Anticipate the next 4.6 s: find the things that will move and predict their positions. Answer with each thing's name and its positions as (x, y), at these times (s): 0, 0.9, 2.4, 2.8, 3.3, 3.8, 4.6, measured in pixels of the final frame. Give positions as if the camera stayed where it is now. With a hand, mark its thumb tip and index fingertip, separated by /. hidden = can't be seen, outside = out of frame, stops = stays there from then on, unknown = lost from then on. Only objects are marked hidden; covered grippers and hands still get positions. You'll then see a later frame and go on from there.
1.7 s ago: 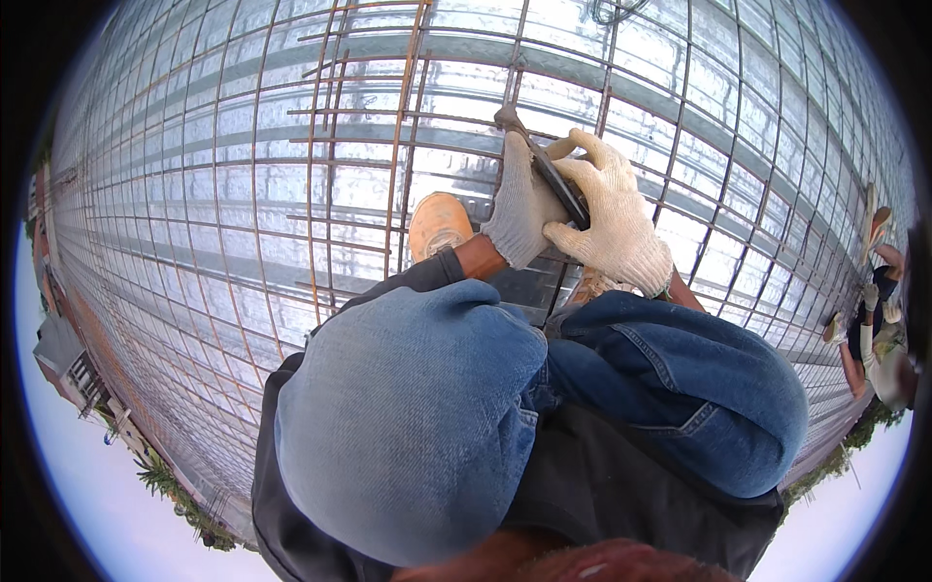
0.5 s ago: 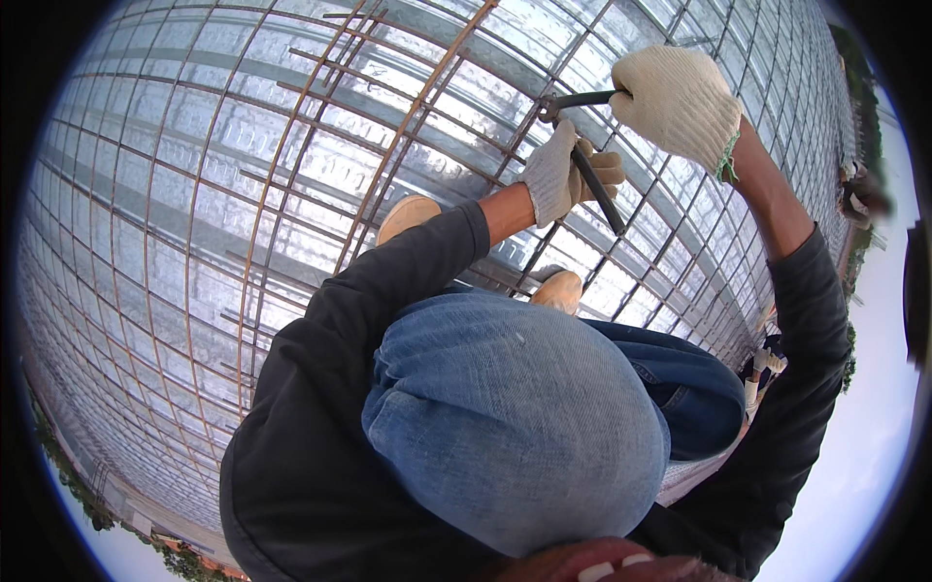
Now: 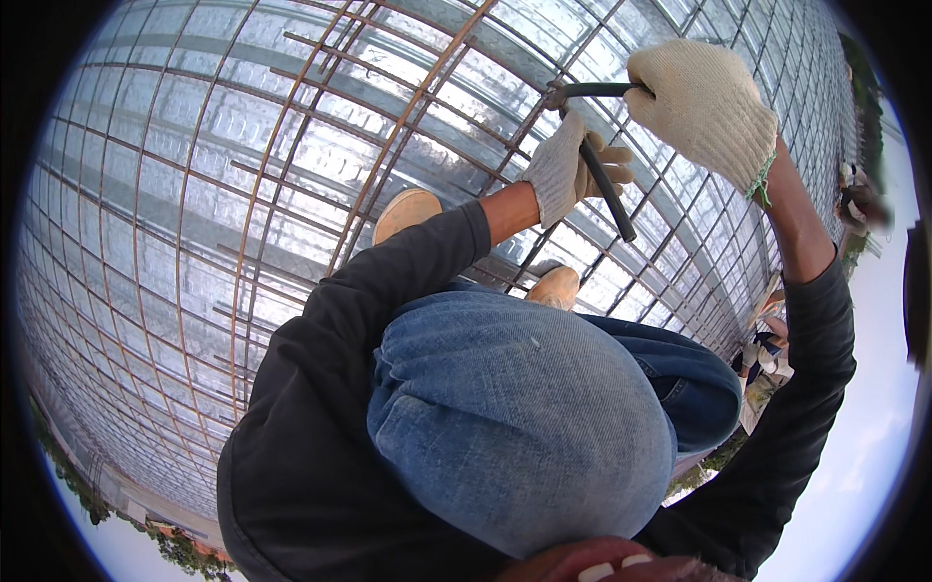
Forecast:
black-handled steel pincers: (594, 122) (601, 100) (615, 109) (615, 111) (614, 122) (628, 113) (617, 142)
left hand: (573, 111)/(596, 147) (576, 85)/(613, 105) (570, 150)/(561, 145) (569, 151)/(560, 145) (606, 177)/(614, 126) (637, 119)/(633, 99) (633, 147)/(636, 130)
right hand: (642, 88)/(659, 88) (651, 122)/(635, 70) (671, 128)/(639, 87) (675, 142)/(655, 104) (638, 149)/(653, 161) (656, 128)/(666, 109) (642, 143)/(648, 179)

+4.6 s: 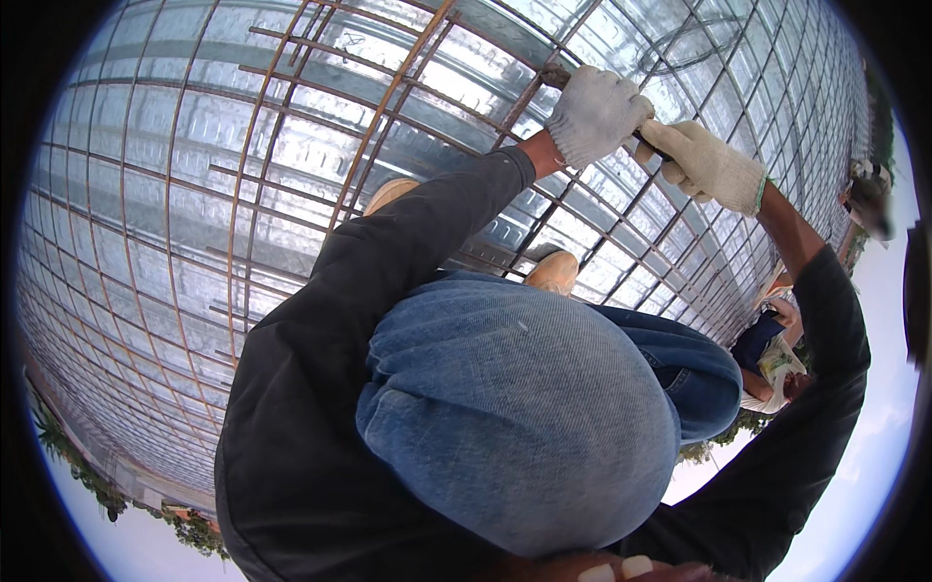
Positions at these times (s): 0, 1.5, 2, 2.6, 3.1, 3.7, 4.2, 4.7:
black-handled steel pincers: (620, 124) (637, 99) (634, 103) (629, 126) (634, 113) (624, 123) (586, 115) (611, 145)
left hand: (639, 128)/(642, 110) (633, 123)/(629, 108) (660, 117)/(646, 92) (638, 122)/(635, 106) (640, 113)/(639, 101) (621, 122)/(622, 108) (521, 51)/(520, 41) (528, 60)/(535, 62)
right hand: (648, 127)/(653, 164) (659, 116)/(670, 85) (655, 122)/(672, 109) (649, 121)/(656, 158) (647, 133)/(666, 117) (640, 156)/(647, 138) (604, 169)/(612, 158) (605, 161)/(604, 186)

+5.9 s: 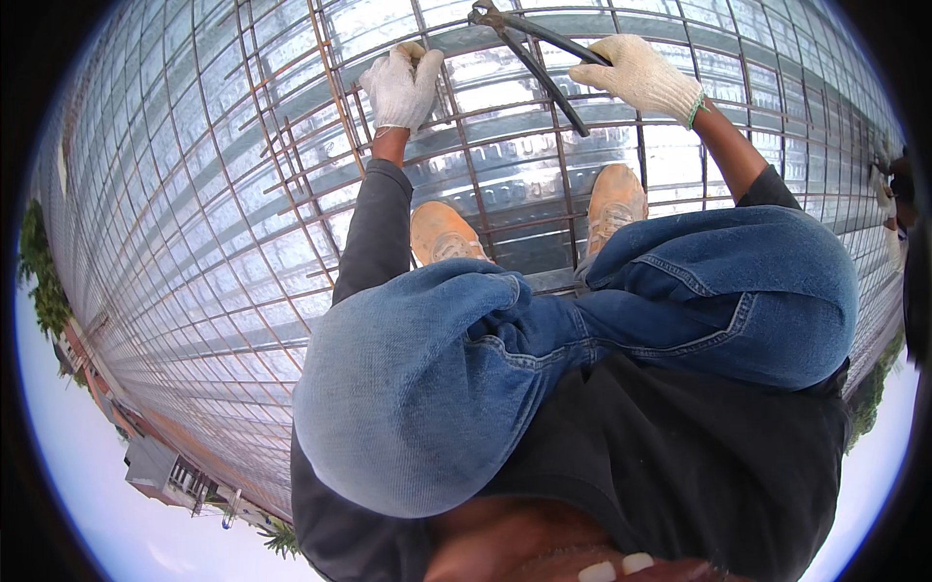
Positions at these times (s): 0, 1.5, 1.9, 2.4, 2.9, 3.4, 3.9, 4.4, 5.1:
black-handled steel pincers: (539, 54) (557, 65) (555, 63) (558, 67) (576, 48) (603, 46) (693, 42) stops
left hand: (441, 54)/(425, 56) (433, 68)/(416, 65) (431, 66)/(415, 62) (443, 68)/(424, 72) (450, 76)/(428, 70) (449, 71)/(431, 67) (448, 61)/(426, 75) (439, 58)/(426, 69) (429, 64)/(427, 64)
right hand: (571, 73)/(601, 78) (542, 88)/(559, 89) (540, 77)/(557, 82) (540, 76)/(565, 86) (568, 62)/(575, 59) (588, 73)/(612, 75) (676, 51)/(694, 44) (679, 50)/(707, 40) outside

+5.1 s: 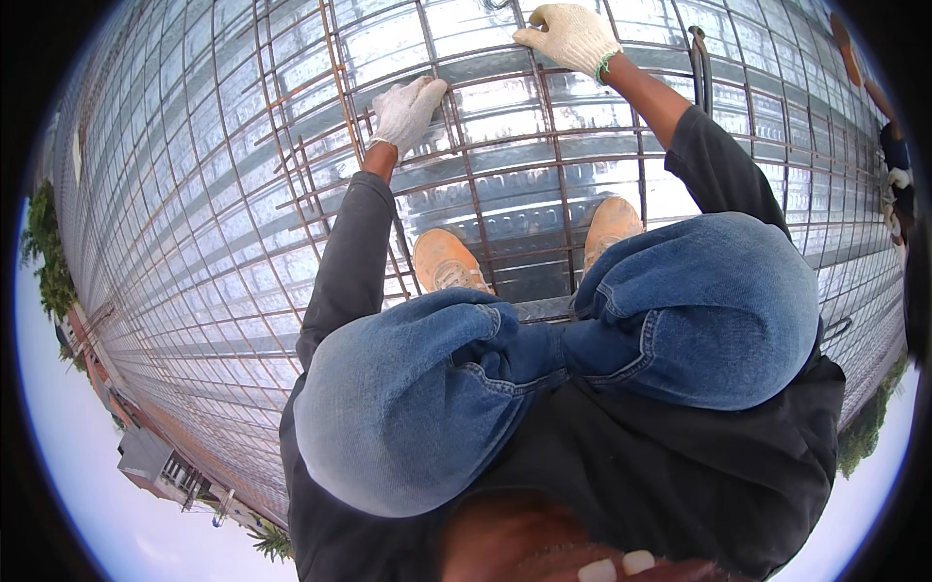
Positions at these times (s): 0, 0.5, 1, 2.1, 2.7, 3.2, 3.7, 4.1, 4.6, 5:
looped bundle of tie wire: (498, 4) hidden hidden (491, 5) outside outside outside outside outside (499, 14)
left hand: (440, 91)/(438, 90) (437, 97)/(442, 90) (443, 87)/(438, 85) (465, 122)/(438, 101) (460, 116)/(441, 101) (460, 116)/(442, 99) (464, 116)/(439, 100) (461, 115)/(443, 97) (463, 112)/(443, 92) (459, 98)/(433, 76)
right hand: (519, 27)/(531, 16) (524, 25)/(535, 18) (510, 92)/(517, 80) (506, 24)/(512, 22) (505, 29)/(515, 16) (495, 44)/(499, 36) (479, 29)/(489, 14) (482, 21)/(492, 13) (499, 46)/(508, 47) (510, 177)/(521, 170)

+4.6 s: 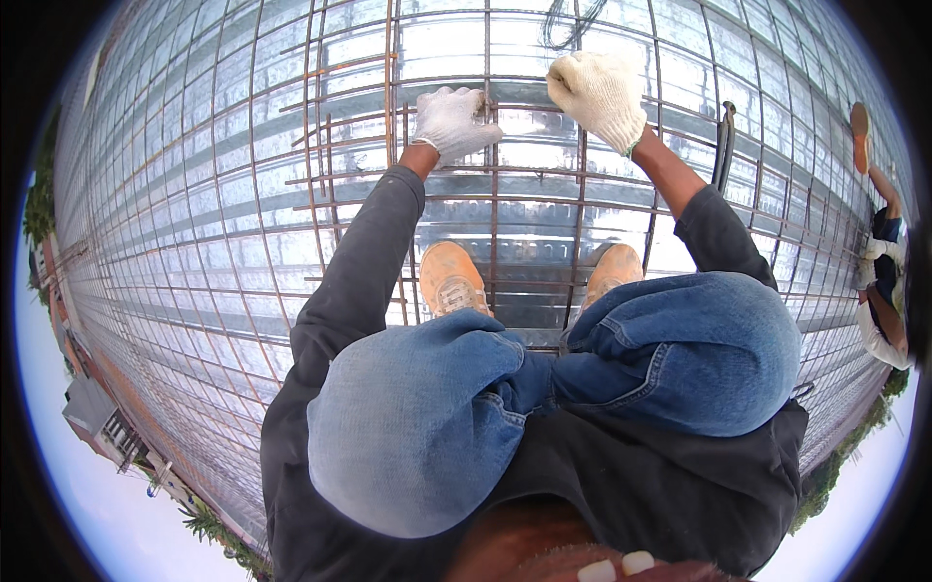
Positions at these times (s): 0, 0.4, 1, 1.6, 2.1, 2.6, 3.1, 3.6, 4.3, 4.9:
looped bundle of tie wire: (572, 22) (570, 50) (582, 71) (565, 71) (557, 80) (580, 59) (735, 37) (706, 60) (706, 60) hidden
single strand of tie wire: hidden hidden hidden hidden hidden (606, 142) (580, 176) (523, 188) (546, 163) (561, 204)
left hand: (498, 132)/(481, 107) (501, 117)/(478, 89) (539, 152)/(546, 159) (542, 174)/(540, 178) (545, 173)/(545, 182) (565, 205)/(564, 224) (510, 254)/(503, 276) (518, 217)/(523, 243) (529, 191)/(539, 173) (534, 197)/(553, 200)
right hand: (555, 78)/(561, 81) (532, 205)/(543, 201) (507, 230)/(517, 215) (589, 103)/(574, 116) (551, 134)/(550, 133) (601, 78)/(540, 91) (699, 44)/(678, 37) (557, 178)/(558, 162) (568, 166)/(572, 168) (578, 227)/(586, 215)

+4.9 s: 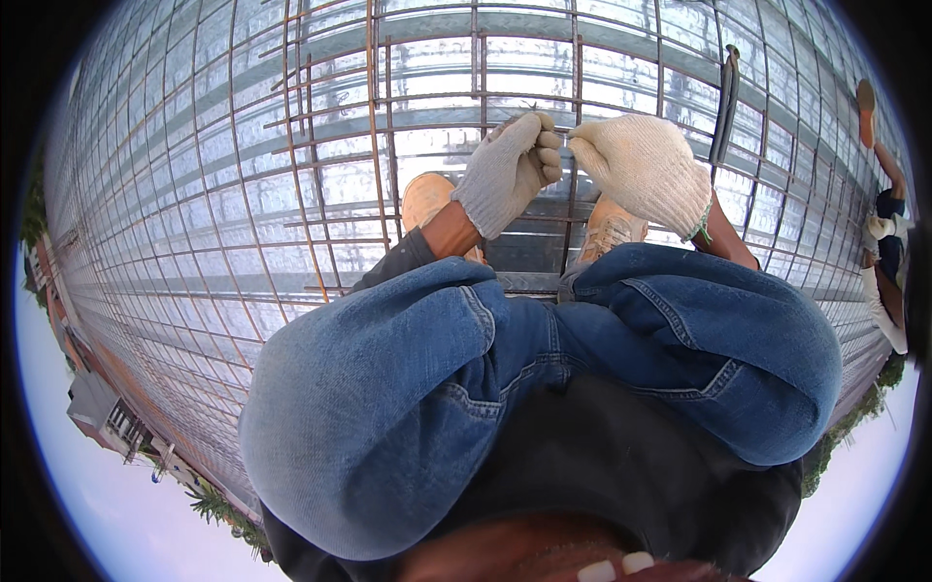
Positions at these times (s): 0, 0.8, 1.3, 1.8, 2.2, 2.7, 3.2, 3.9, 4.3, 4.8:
single strand of tie wire: (556, 128) (582, 194) (569, 189) (561, 188) (576, 180) (571, 172) (564, 168) (568, 171) (570, 192) (562, 162)
left hand: (526, 119)/(547, 123) (571, 179)/(591, 201) (558, 181)/(572, 194) (554, 186)/(567, 197) (572, 194)/(568, 202) (568, 180)/(567, 167) (558, 172)/(555, 162) (559, 171)/(563, 177) (561, 196)/(561, 190) (541, 164)/(541, 142)
right hand: (575, 152)/(583, 144) (606, 201)/(595, 192) (589, 198)/(580, 187) (579, 209)/(572, 198) (595, 189)/(589, 182) (590, 184)/(587, 178) (573, 173)/(572, 163) (592, 172)/(578, 168) (591, 194)/(582, 185) (595, 184)/(591, 172)

